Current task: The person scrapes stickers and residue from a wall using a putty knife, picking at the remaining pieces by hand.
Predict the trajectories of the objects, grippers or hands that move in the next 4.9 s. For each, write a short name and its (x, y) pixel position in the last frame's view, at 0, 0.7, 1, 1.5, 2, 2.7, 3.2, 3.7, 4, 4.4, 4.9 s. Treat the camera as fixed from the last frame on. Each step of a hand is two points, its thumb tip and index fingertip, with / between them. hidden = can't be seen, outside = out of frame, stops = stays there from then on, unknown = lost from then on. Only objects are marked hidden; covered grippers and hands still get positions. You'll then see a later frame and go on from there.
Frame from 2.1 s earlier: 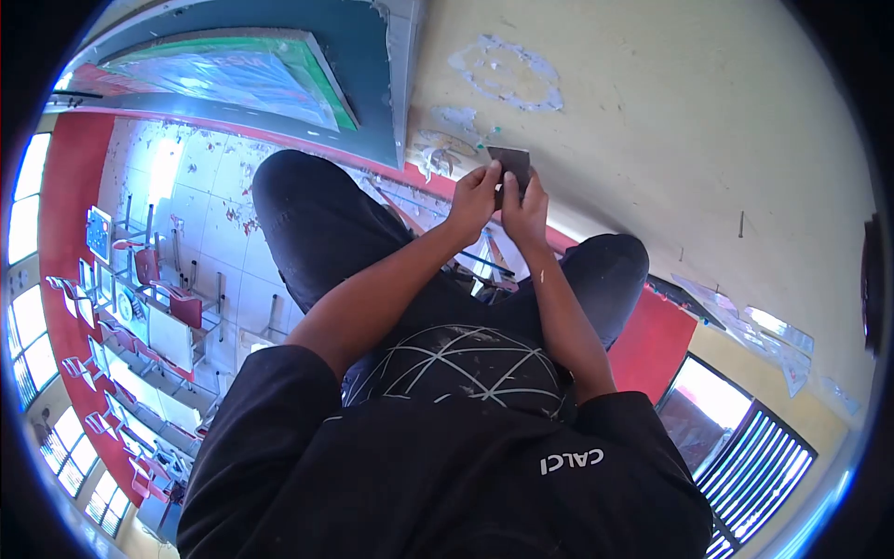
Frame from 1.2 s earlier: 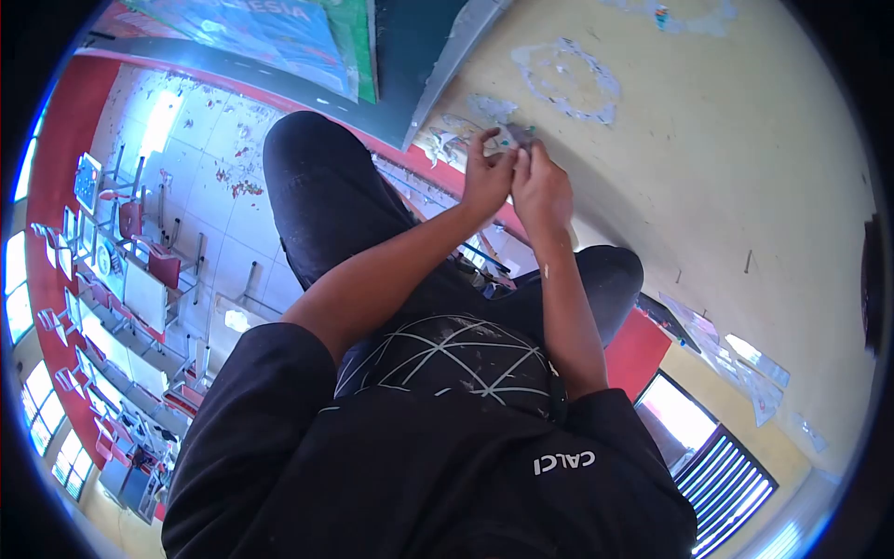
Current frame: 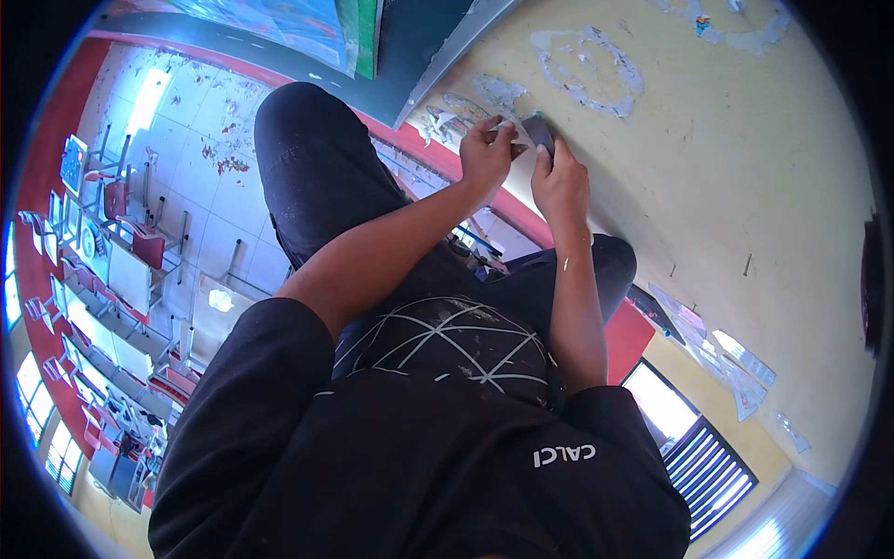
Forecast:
putty knife: (541, 138) (499, 154) (485, 131) (499, 134) (502, 141) (502, 143) (502, 141) (502, 155) (516, 167) (512, 150) (509, 146)
left hand: (508, 121)/(502, 117) (490, 124)/(492, 120) (474, 107)/(479, 107) (487, 106)/(494, 110) (492, 114)/(500, 119) (491, 105)/(502, 124) (493, 108)/(502, 120) (482, 129)/(495, 138) (495, 142)/(502, 141) (478, 109)/(484, 119) (495, 108)/(499, 128)
right hand: (544, 151)/(550, 143) (492, 148)/(489, 139) (473, 122)/(460, 123) (494, 130)/(491, 127) (493, 136)/(487, 135) (493, 139)/(487, 140) (491, 135)/(485, 135) (489, 154)/(488, 146) (497, 158)/(493, 151) (503, 146)/(498, 150) (501, 142)/(493, 144)

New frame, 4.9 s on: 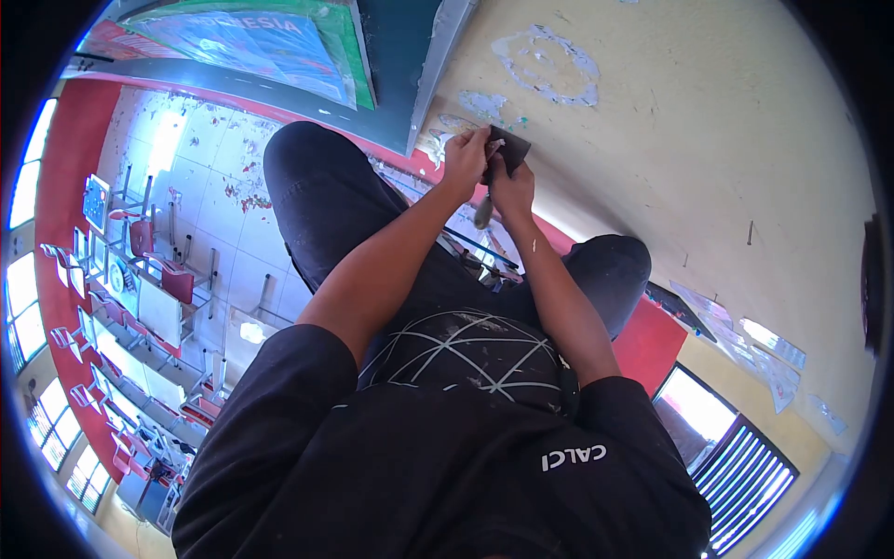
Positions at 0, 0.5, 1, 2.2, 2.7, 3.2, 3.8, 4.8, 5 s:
putty knife: (504, 157) (504, 156) (507, 157) (510, 158) (509, 158) (539, 139) (526, 134) (512, 129) (515, 131)
left hand: (486, 121)/(493, 140) (489, 124)/(497, 139) (493, 125)/(501, 134) (497, 127)/(501, 144) (494, 123)/(501, 132) (495, 134)/(469, 105) (515, 161)/(485, 110) (520, 166)/(484, 109) (518, 164)/(478, 109)
right hand: (496, 154)/(490, 157) (494, 155)/(486, 160) (496, 154)/(490, 156) (502, 157)/(494, 160) (498, 154)/(492, 156) (529, 145)/(539, 144) (522, 143)/(531, 141) (511, 139)/(517, 135) (510, 140)/(516, 136)

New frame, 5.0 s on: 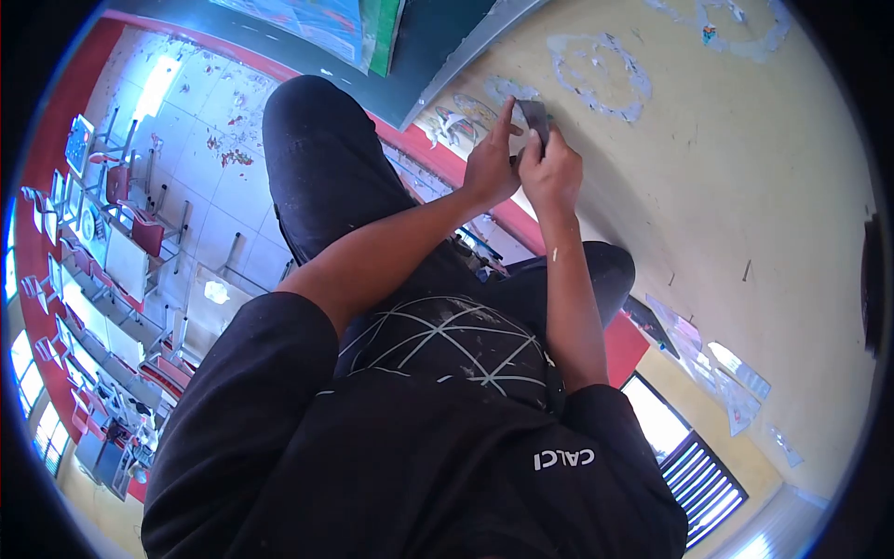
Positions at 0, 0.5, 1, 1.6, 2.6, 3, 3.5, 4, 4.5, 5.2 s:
putty knife: (536, 126) (534, 124) (535, 132) (532, 126) (555, 130) (548, 131) (556, 127) (555, 127) (547, 136) (546, 124)
left hand: (531, 158)/(502, 96) (528, 153)/(496, 95) (528, 156)/(499, 95) (529, 157)/(500, 94) (530, 166)/(513, 105) (527, 160)/(511, 98) (531, 157)/(515, 97) (533, 163)/(521, 93) (522, 158)/(503, 94) (531, 166)/(513, 94)
right hand: (531, 133)/(536, 130) (531, 136)/(536, 133) (531, 132)/(533, 123) (525, 133)/(534, 126) (549, 140)/(558, 136) (539, 134)/(545, 129) (550, 135)/(556, 135) (550, 130)/(556, 122) (540, 143)/(548, 140) (538, 130)/(543, 130)

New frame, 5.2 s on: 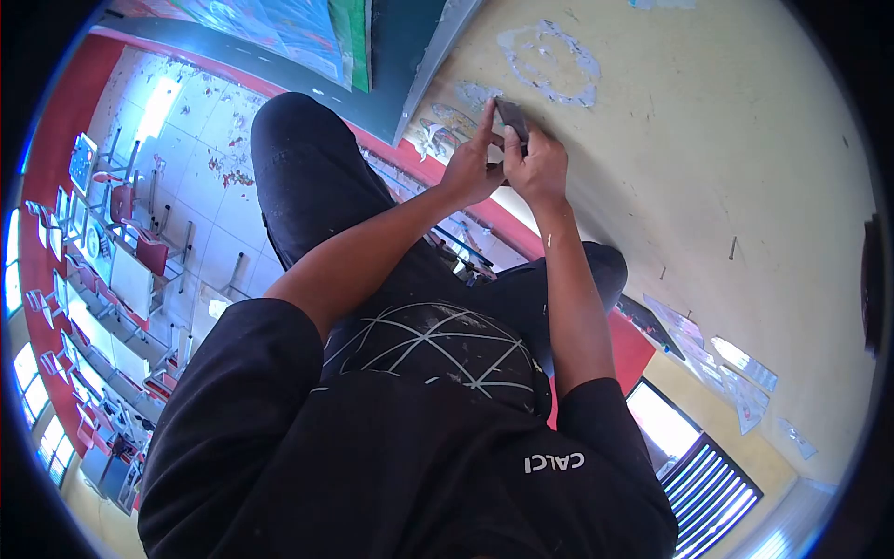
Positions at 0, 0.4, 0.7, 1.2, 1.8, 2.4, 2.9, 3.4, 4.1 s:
putty knife: (515, 123) (502, 124) (517, 117) (508, 113) (513, 116) (486, 120) (518, 134) (514, 135) (510, 135)
left hand: (507, 167)/(482, 98) (490, 156)/(447, 107) (501, 159)/(470, 101) (514, 169)/(477, 98) (506, 159)/(473, 94) (497, 158)/(457, 95) (503, 171)/(477, 108) (505, 174)/(485, 108) (497, 174)/(460, 118)
right hand: (507, 129)/(513, 129) (495, 135)/(502, 134) (511, 126)/(521, 130) (507, 124)/(515, 128) (511, 126)/(522, 129) (488, 133)/(496, 134) (513, 144)/(519, 145) (507, 142)/(514, 141) (503, 145)/(508, 148)

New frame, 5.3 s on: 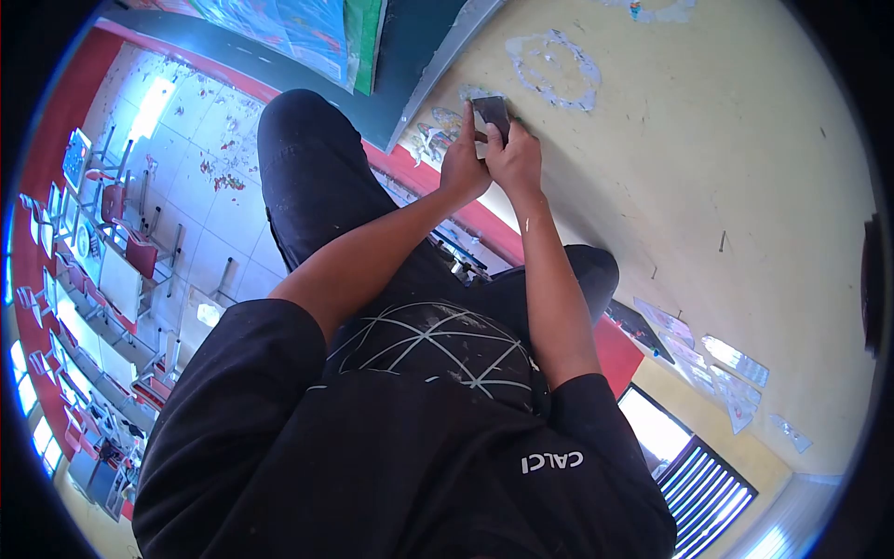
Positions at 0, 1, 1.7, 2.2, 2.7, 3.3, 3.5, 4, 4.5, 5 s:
putty knife: (494, 120) (494, 123) (487, 122) (500, 131) (490, 123) (452, 124) (454, 118) (509, 146) (464, 131) (473, 132)
left hand: (497, 159)/(459, 102) (490, 154)/(463, 101) (493, 164)/(463, 104) (489, 162)/(452, 105) (487, 159)/(461, 99) (475, 155)/(432, 102) (460, 153)/(430, 97) (491, 163)/(475, 108) (460, 112)/(460, 111) (470, 105)/(468, 107)
right hand: (491, 125)/(497, 126) (492, 130)/(498, 132) (488, 132)/(492, 126) (496, 138)/(500, 138) (488, 130)/(493, 130) (460, 133)/(466, 134) (463, 135)/(468, 133) (503, 145)/(507, 137) (443, 137)/(438, 131) (449, 133)/(444, 125)

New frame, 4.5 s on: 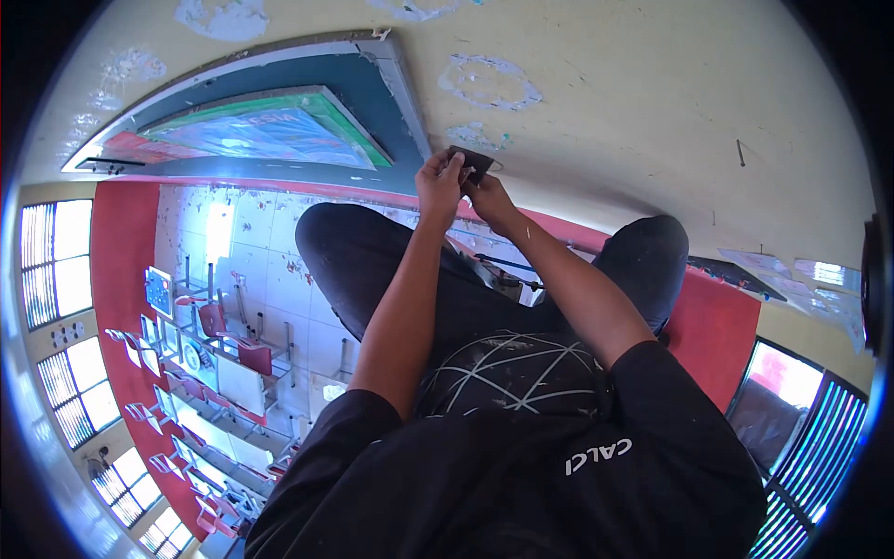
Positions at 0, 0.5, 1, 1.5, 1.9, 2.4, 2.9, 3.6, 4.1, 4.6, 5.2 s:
putty knife: (472, 166) (481, 163) (479, 159) (480, 156) (494, 177) (537, 213) (545, 216) (540, 203) (537, 210) (543, 203) (516, 155)
left hand: (459, 152)/(460, 151) (464, 142)/(465, 144) (462, 140)/(464, 144) (459, 134)/(468, 142) (474, 171)/(478, 175) (452, 128)/(465, 140) (478, 143)/(481, 151) (456, 131)/(457, 131) (458, 129)/(457, 132) (503, 170)/(504, 181) (501, 153)/(516, 156)
right hand: (457, 180)/(453, 175) (461, 174)/(455, 168) (459, 168)/(457, 161) (464, 167)/(460, 162) (483, 181)/(478, 176) (531, 221)/(533, 215) (536, 215)/(541, 224) (535, 205)/(534, 201) (533, 213)/(532, 209) (540, 209)/(539, 202) (523, 170)/(521, 151)

